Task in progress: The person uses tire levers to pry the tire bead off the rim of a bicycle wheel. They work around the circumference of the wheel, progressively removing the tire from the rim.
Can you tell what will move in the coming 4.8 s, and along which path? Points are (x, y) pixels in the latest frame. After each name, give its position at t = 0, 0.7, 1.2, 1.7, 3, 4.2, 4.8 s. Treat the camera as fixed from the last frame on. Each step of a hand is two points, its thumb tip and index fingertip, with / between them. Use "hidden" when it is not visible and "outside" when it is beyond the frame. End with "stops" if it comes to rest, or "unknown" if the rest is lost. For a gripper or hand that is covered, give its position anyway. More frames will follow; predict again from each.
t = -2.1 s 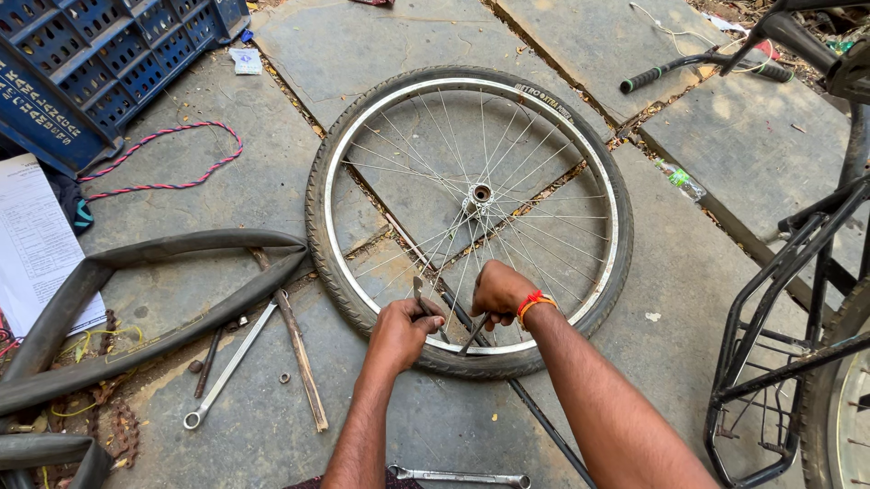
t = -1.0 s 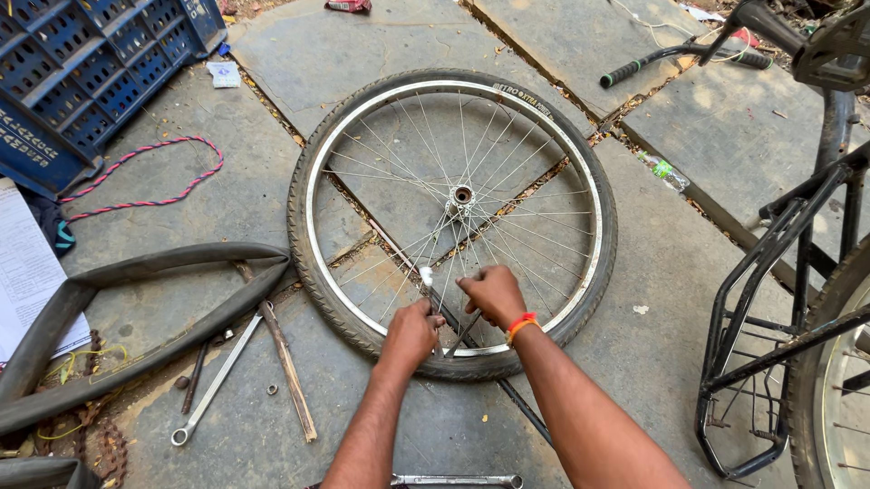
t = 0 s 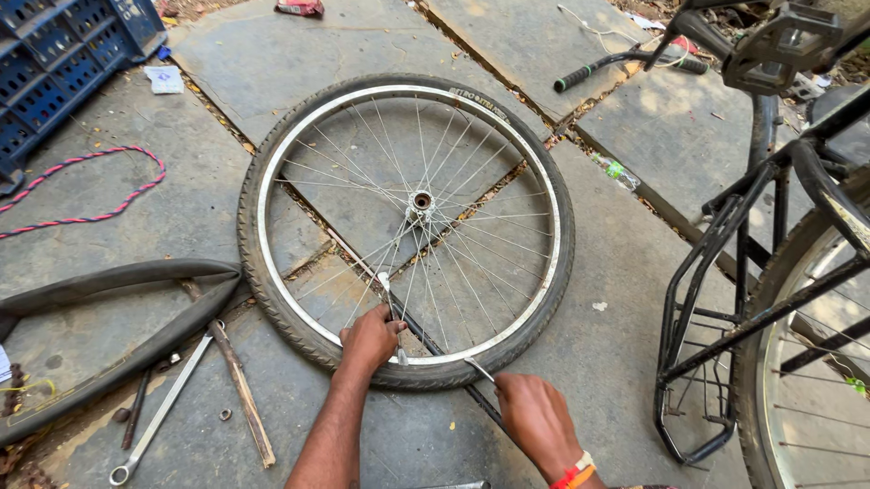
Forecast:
metal tire lever: (496, 382) (488, 384) (494, 373) (494, 381) (486, 380) (493, 369) (476, 375)
right hand: (503, 391)/(506, 393) (500, 399)/(498, 396) (509, 385)/(499, 377) (494, 384)/(497, 389) (490, 391)/(493, 398) (511, 383)/(510, 377) (476, 380)/(480, 394)

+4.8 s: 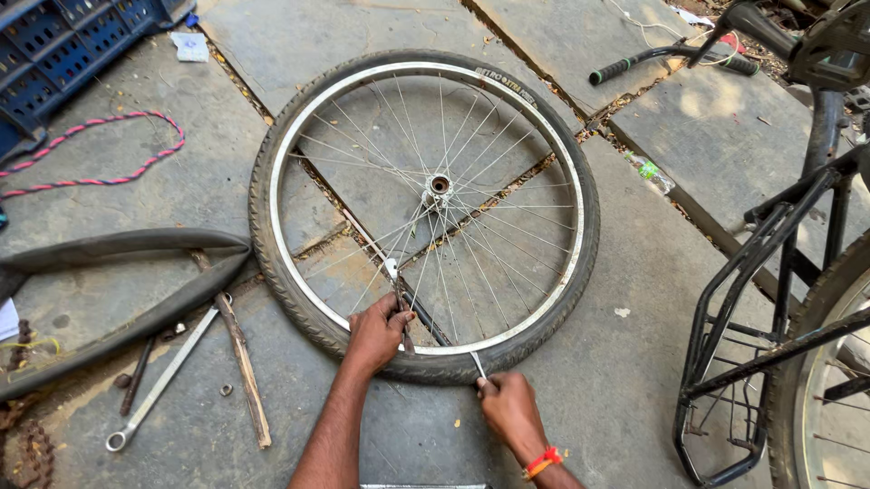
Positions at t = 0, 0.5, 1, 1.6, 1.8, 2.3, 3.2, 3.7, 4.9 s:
metal tire lever: (483, 376) (491, 347) (521, 368) (525, 365) (530, 364) (521, 358) (526, 361) (528, 349) (573, 395)
metal tire lever with a broad flat tip: (401, 306) (399, 305) (406, 309) (402, 311) (405, 308) (402, 302) (397, 309) (402, 308) (446, 304)
left hand: (410, 313)/(403, 315) (410, 315)/(403, 315) (417, 315)/(410, 317) (413, 318)/(409, 317) (414, 316)/(410, 315) (412, 311)/(406, 314) (406, 319)/(406, 315) (410, 316)/(408, 311) (441, 321)/(439, 315)
right hand: (482, 381)/(485, 396) (486, 351)/(505, 348) (539, 379)/(519, 359) (541, 378)/(538, 374) (545, 381)/(537, 375) (539, 398)/(528, 357) (530, 380)/(519, 359) (541, 345)/(531, 346) (577, 387)/(568, 391)

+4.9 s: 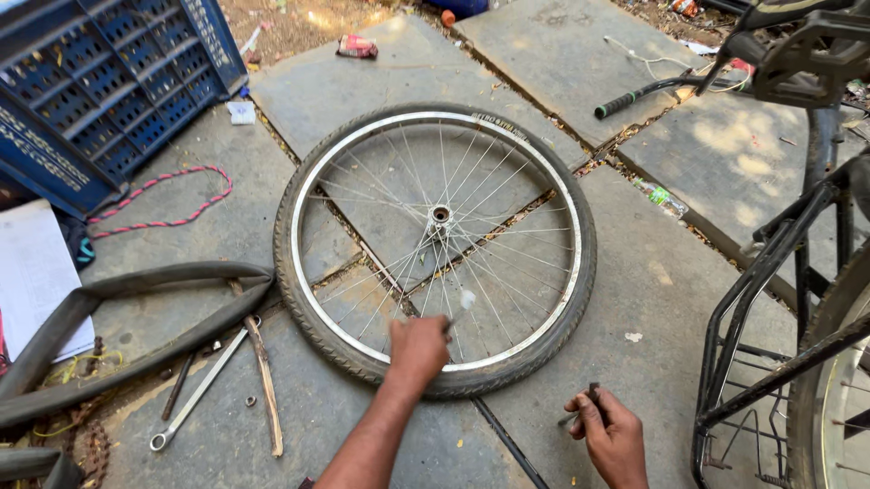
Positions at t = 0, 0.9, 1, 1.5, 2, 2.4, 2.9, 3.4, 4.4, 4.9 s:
metal tire lever with a broad flat tip: (451, 321) (556, 415) (562, 423) (585, 379) (512, 396) (500, 391) (494, 392) (493, 388) (494, 330) (524, 329)
left hand: (447, 336)/(446, 331) (534, 411)/(531, 409) (546, 423)/(544, 419) (463, 388)/(486, 360) (471, 412)/(439, 354) (479, 391)/(440, 360) (476, 396)/(443, 365) (466, 409)/(442, 362) (439, 370)/(440, 358) (445, 372)/(445, 363)
right hand: (581, 400)/(574, 405) (546, 421)/(552, 394) (550, 426)/(549, 405) (586, 406)/(590, 400) (526, 418)/(515, 387) (517, 404)/(503, 383) (511, 429)/(499, 385) (504, 418)/(500, 383) (499, 308)/(495, 315) (542, 311)/(533, 315)

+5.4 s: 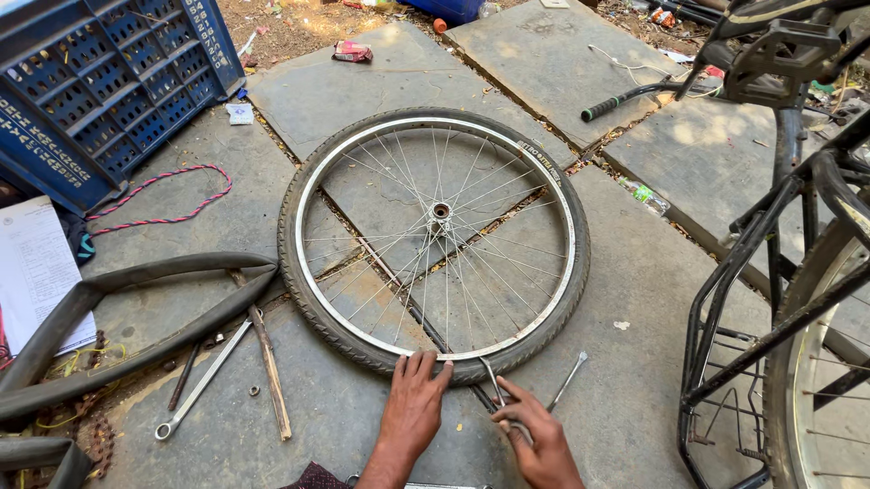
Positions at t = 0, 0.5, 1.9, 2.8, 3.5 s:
metal tire lever with a broad flat tip: (498, 390) (474, 390) (474, 327) (467, 312) (419, 325)
left hand: (431, 392)/(445, 363) (428, 417)/(440, 365) (438, 415)/(445, 369) (456, 355)/(456, 334) (464, 389)/(451, 357)
right hand: (503, 423)/(498, 417) (478, 436)/(472, 423) (475, 299)/(477, 308) (464, 285)/(464, 296) (411, 323)/(422, 324)

